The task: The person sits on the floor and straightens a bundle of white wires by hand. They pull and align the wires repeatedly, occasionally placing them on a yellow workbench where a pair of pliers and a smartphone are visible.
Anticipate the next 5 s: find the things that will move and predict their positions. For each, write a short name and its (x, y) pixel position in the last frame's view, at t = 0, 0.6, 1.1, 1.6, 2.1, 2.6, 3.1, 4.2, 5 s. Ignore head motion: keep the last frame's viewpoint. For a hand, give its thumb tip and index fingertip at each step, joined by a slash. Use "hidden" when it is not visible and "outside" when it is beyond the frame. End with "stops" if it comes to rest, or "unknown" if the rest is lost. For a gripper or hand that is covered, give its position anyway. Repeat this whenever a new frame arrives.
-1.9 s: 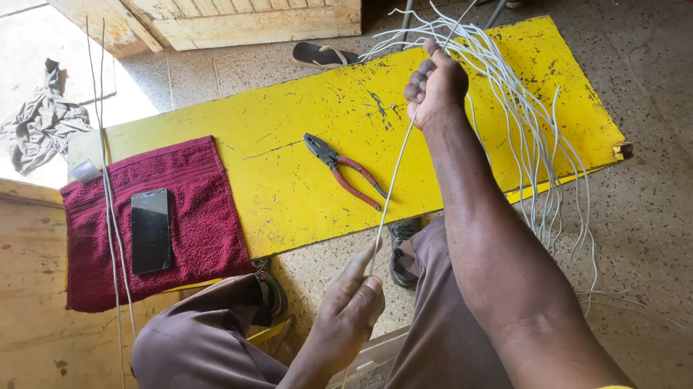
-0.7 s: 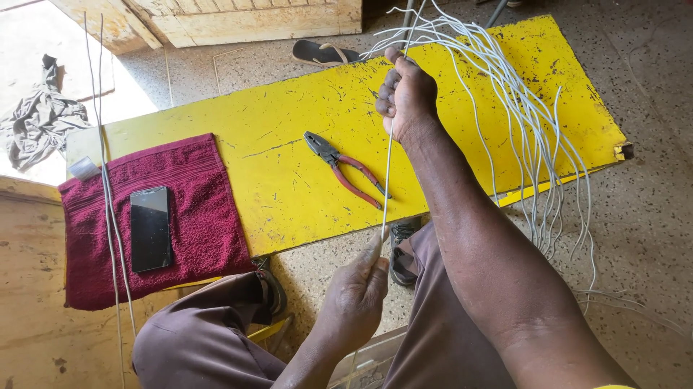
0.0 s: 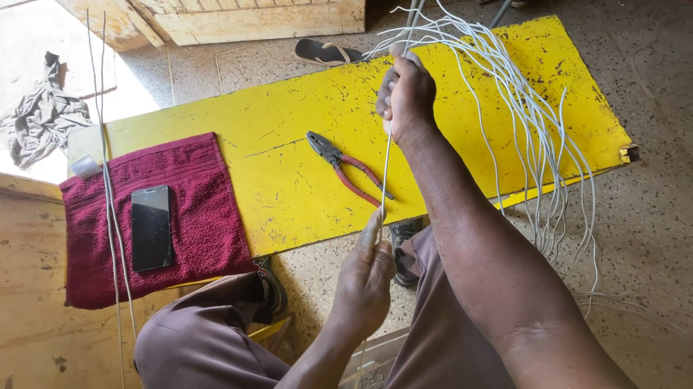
single long white wire: (383, 205) (376, 216) (377, 218) (363, 214) (373, 213) (373, 217) (358, 213) (361, 220) (373, 223)
left hand: (386, 245)/(379, 210) (379, 258)/(386, 226) (377, 267)/(384, 235) (362, 236)/(364, 199) (370, 255)/(370, 216) (366, 265)/(369, 225) (358, 228)/(354, 191) (362, 241)/(356, 203) (371, 259)/(374, 220)
right hand: (397, 65)/(389, 44) (406, 63)/(398, 44) (398, 70)/(387, 51) (414, 70)/(409, 60) (395, 63)/(390, 43) (384, 67)/(372, 50) (390, 76)/(382, 61) (395, 67)/(385, 51) (379, 66)/(363, 48)

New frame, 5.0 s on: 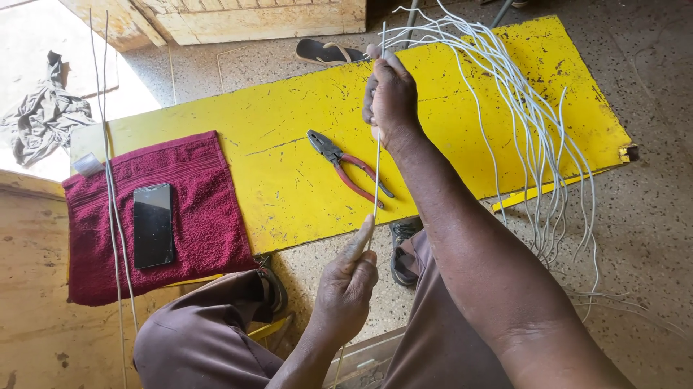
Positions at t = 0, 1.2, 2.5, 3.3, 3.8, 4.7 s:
single long white wire: (374, 221) (365, 220) (355, 217) (353, 222) (350, 216) (331, 213)
left hand: (371, 257)/(374, 218) (366, 234)/(365, 196) (355, 227)/(355, 194) (353, 237)/(351, 203) (352, 226)/(350, 191) (331, 221)/(333, 185)
right hand: (379, 66)/(364, 48) (357, 78)/(340, 70) (408, 59)/(392, 84) (402, 65)/(385, 95) (376, 66)/(364, 104) (373, 78)/(345, 103)

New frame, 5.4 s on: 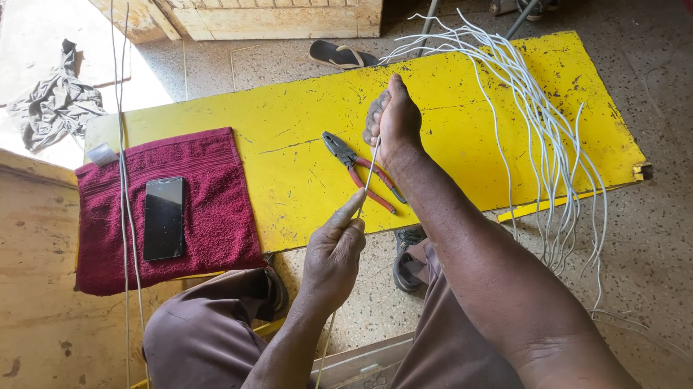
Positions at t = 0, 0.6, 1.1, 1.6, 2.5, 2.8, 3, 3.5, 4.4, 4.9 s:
single long white wire: (358, 216) (354, 216) (351, 218) (354, 220) (343, 219) (350, 219) (354, 222) (360, 223) (354, 220) (361, 225)
left hand: (358, 225)/(361, 191) (354, 226)/(356, 193) (348, 229)/(351, 192) (351, 234)/(356, 198) (338, 232)/(342, 198) (349, 232)/(349, 193) (354, 232)/(350, 192) (361, 235)/(358, 196) (356, 229)/(356, 197) (368, 237)/(357, 204)
right hand: (396, 74)/(381, 103) (385, 77)/(376, 104) (380, 87)/(370, 112) (386, 86)/(365, 115) (375, 83)/(356, 115) (370, 79)/(347, 101) (379, 76)/(364, 107) (368, 80)/(363, 109) (400, 68)/(385, 107) (374, 73)/(370, 108)

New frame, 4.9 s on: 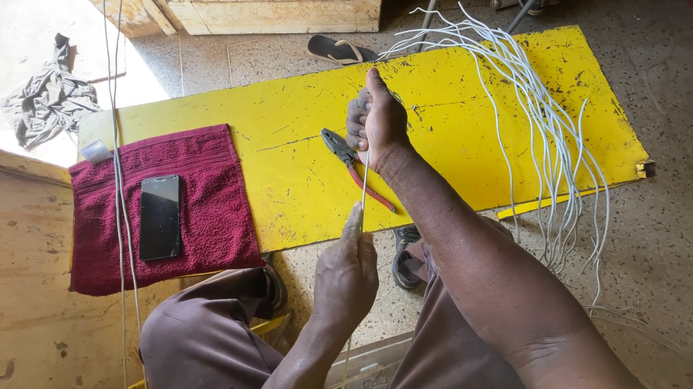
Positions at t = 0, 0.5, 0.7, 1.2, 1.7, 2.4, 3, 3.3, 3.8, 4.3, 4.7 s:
single long white wire: (362, 225) (333, 219) (341, 218) (347, 219) (352, 219) (359, 220) (343, 229) (346, 232) (353, 237) (338, 236) (338, 238)
left hand: (368, 236)/(358, 203) (335, 234)/(333, 198) (344, 234)/(338, 200) (346, 239)/(342, 202) (354, 236)/(349, 202) (357, 236)/(357, 203) (340, 197)/(363, 205) (346, 201)/(364, 225) (353, 205)/(372, 233) (340, 211)/(352, 200) (342, 215)/(341, 190)
right hand: (374, 69)/(370, 105) (370, 81)/(342, 102) (374, 84)/(352, 105) (376, 87)/(358, 115) (378, 82)/(364, 113) (375, 72)/(372, 105) (356, 85)/(357, 113) (347, 78)/(355, 113) (337, 82)/(353, 119) (352, 95)/(331, 122) (358, 102)/(341, 126)

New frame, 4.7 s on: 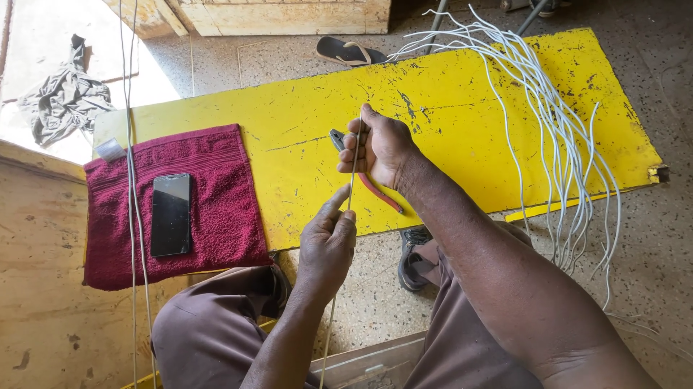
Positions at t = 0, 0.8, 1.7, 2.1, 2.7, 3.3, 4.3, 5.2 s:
single long white wire: (344, 238) (336, 236) (340, 236) (339, 234) (336, 234) (278, 237) (271, 202) (253, 193)
left hand: (350, 215)/(349, 190) (343, 213)/(344, 183) (347, 212)/(351, 186) (345, 203)/(358, 197) (345, 197)/(359, 226) (265, 159)/(284, 152) (254, 118)/(264, 124) (160, 100)/(188, 110)
right hand: (367, 103)/(349, 127) (373, 98)/(353, 128) (366, 88)/(349, 122) (369, 92)/(355, 129) (367, 91)/(354, 130) (302, 201)/(310, 224) (265, 215)/(250, 229) (286, 235)/(270, 209)

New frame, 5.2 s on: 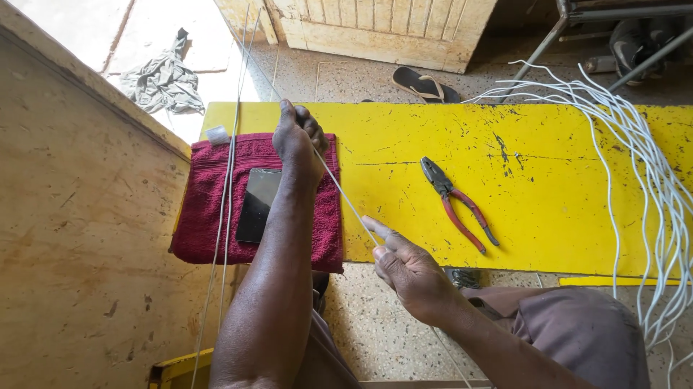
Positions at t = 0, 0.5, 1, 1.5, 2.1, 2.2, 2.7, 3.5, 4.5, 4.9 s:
single long white wire: (349, 202) (378, 207) (377, 207) (364, 207) (378, 210) (388, 211) (384, 214) (408, 216) (357, 217) (299, 206)
left hand: (282, 101)/(305, 115) (312, 99)/(330, 123) (311, 99)/(335, 119) (284, 101)/(311, 125) (294, 103)/(319, 118) (328, 111)/(354, 134) (317, 125)/(349, 142) (375, 156)/(392, 177) (353, 153)/(362, 141) (301, 161)/(312, 148)
right hand: (381, 250)/(365, 220) (402, 229)/(387, 206) (402, 241)/(386, 218) (396, 257)/(377, 232) (408, 242)/(392, 234) (408, 231)/(394, 226) (432, 281)/(412, 256) (426, 273)/(420, 260) (389, 328)/(379, 272) (343, 371)/(325, 355)

